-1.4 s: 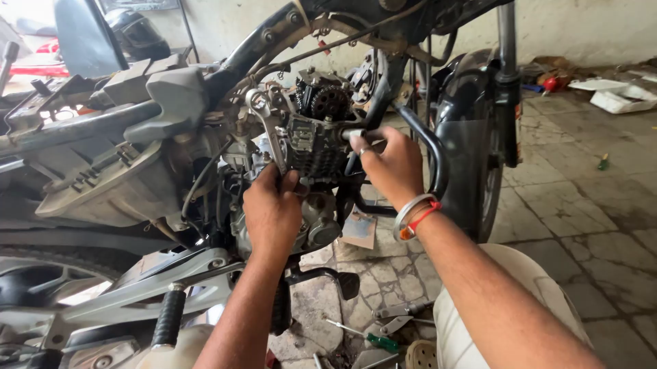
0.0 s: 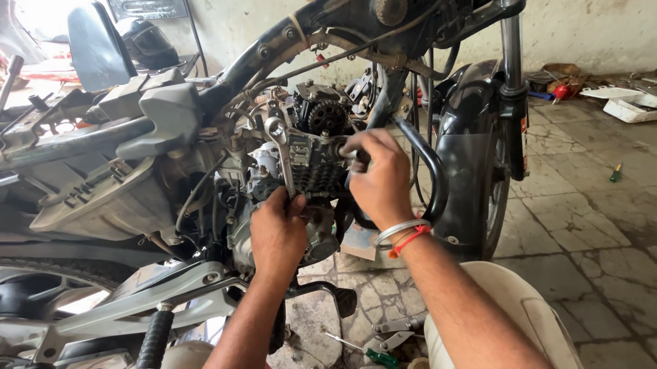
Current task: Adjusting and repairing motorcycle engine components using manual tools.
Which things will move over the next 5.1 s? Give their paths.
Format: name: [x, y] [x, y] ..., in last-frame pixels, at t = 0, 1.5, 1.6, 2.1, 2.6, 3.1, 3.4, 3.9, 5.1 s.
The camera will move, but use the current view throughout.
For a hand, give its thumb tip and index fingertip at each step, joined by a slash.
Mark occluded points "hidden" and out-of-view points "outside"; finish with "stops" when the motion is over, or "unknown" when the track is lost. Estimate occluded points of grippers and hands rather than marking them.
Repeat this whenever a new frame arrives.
large silver ring spanner: [286, 169] [291, 172] [291, 170] [294, 172] [292, 175] [289, 175] [277, 170] [238, 168] [150, 197]
tubular spark plug socket: [349, 150] [347, 151] [347, 150] [346, 152] [346, 154] [377, 144] [373, 148] [328, 179] [305, 247]
rusty spark plug: hidden hidden hidden hidden hidden [346, 153] [339, 150] [303, 179] [252, 219]
left hand: [301, 197]/[296, 206] [303, 200]/[300, 208] [304, 199]/[300, 206] [304, 201]/[302, 209] [303, 204]/[301, 210] [301, 204]/[296, 212] [294, 200]/[294, 209] [293, 184]/[283, 170] [216, 210]/[224, 205]
right hand: [361, 162]/[348, 149] [359, 161]/[345, 142] [341, 153]/[350, 128] [342, 154]/[346, 145] [331, 156]/[352, 127] [394, 126]/[396, 134] [404, 133]/[394, 144] [354, 168]/[339, 179] [300, 209]/[292, 225]

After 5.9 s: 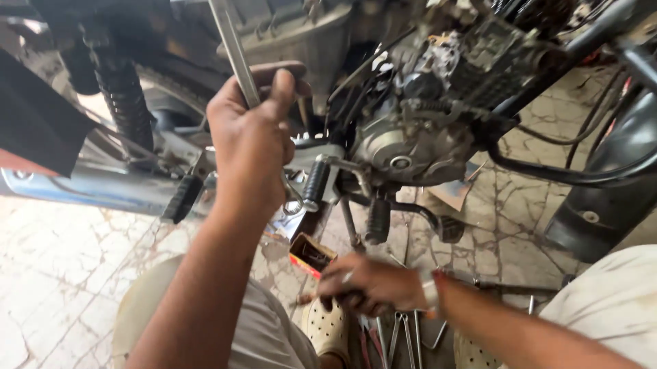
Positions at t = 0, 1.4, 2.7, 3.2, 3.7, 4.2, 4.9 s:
large silver ring spanner: [244, 82] [395, 129] hidden hidden hidden hidden hidden
tubular spark plug socket: [344, 297] [381, 276] hidden hidden hidden [360, 266] [360, 266]
kick-start lever with ribbed rubber grip: [316, 182] [316, 182] [316, 182] [316, 182] [316, 182] [335, 118] [490, 111]
left hand: [284, 73]/[291, 72] [409, 152]/[416, 179] unknown
right hand: [321, 285]/[331, 298] [401, 268]/[398, 274] [351, 250]/[359, 238] [319, 235]/[328, 239] [323, 237]/[325, 246] [382, 259]/[386, 267] [458, 299]/[461, 283]

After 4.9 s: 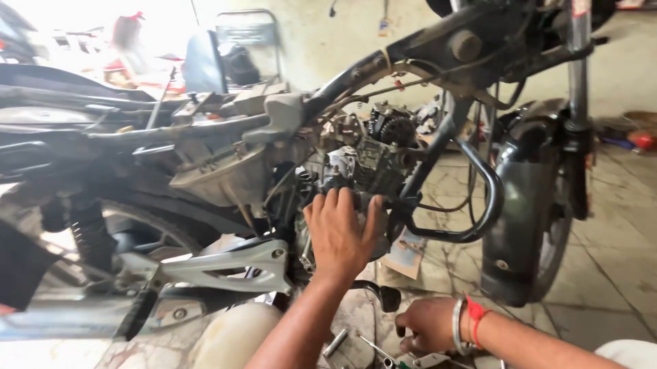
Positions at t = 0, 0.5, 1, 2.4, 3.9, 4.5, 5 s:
kick-start lever with ribbed rubber grip: [344, 205] [346, 212] [328, 182] stops
left hand: [373, 197]/[353, 207] [361, 188]/[344, 204] [317, 164]/[315, 169] [300, 168]/[308, 177] [328, 167]/[328, 164] stops
right hand: [404, 348]/[407, 333] [396, 251]/[391, 242] [330, 189]/[313, 151] [332, 187]/[311, 156] [363, 194]/[353, 144] [363, 191]/[357, 148] [372, 188]/[351, 147]

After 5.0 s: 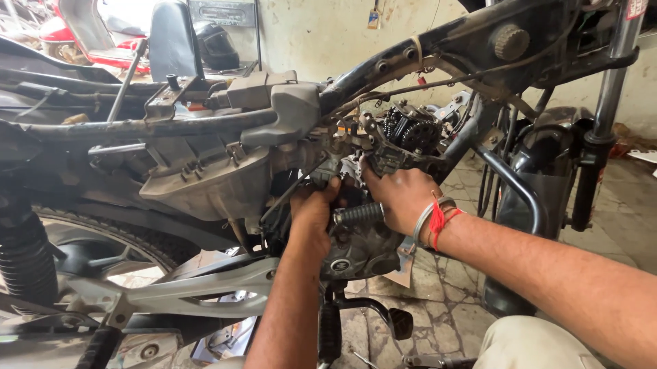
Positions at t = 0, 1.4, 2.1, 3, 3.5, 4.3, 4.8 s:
right hand: [388, 206]/[365, 158] [384, 151]/[362, 107] [363, 139]/[364, 142] [354, 160]/[343, 152] [354, 160]/[341, 154] [356, 159]/[342, 141] [354, 159]/[342, 139]

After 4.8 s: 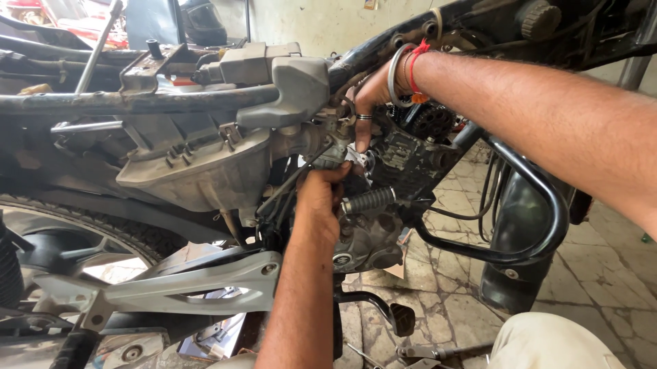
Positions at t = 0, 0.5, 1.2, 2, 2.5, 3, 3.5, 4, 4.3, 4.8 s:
kick-start lever with ribbed rubber grip: [369, 200] [369, 200] [369, 200] [369, 200] [369, 200] [341, 221] [292, 352] [281, 347] [284, 337] [336, 331]
left hand: [348, 168]/[344, 160] [352, 162]/[334, 153] [354, 158]/[334, 147] [352, 157]/[342, 144] [349, 157]/[336, 151] [354, 203]/[347, 219] [354, 294]/[330, 299] [353, 284]/[318, 293] [354, 279]/[325, 285] [392, 223]/[363, 233]
right hand: [363, 150]/[348, 128] [360, 149]/[348, 130] [364, 147]/[344, 124] [358, 152]/[347, 136] [366, 122]/[366, 115] [544, 176]/[545, 179] outside outside outside outside

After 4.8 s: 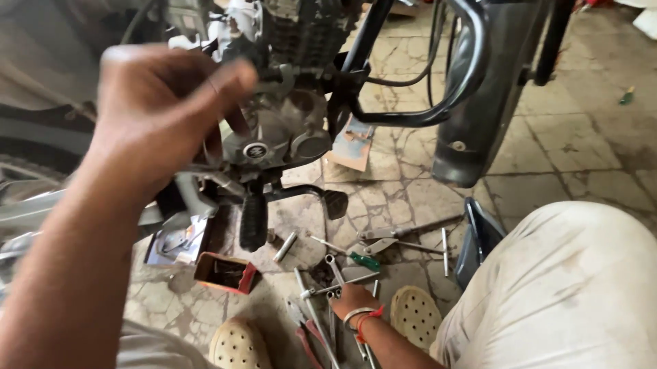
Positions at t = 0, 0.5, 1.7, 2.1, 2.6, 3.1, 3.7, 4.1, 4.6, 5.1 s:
kick-start lever with ribbed rubber grip: [170, 203] hidden hidden hidden [212, 212] hidden hidden hidden hidden hidden
left hand: [251, 74]/[236, 102] [319, 146]/[255, 135] [238, 167]/[229, 150] [259, 177]/[253, 160] [240, 193]/[224, 202] [219, 190]/[204, 192] [200, 158]/[175, 177] [202, 148]/[187, 162] unknown
right hand: [331, 301]/[345, 300] [326, 300]/[339, 295] outside [386, 317]/[390, 306] [351, 312]/[352, 307] [360, 299]/[364, 292] [347, 296]/[358, 290] [299, 332]/[294, 312] [310, 310]/[309, 293] [358, 263]/[364, 245]

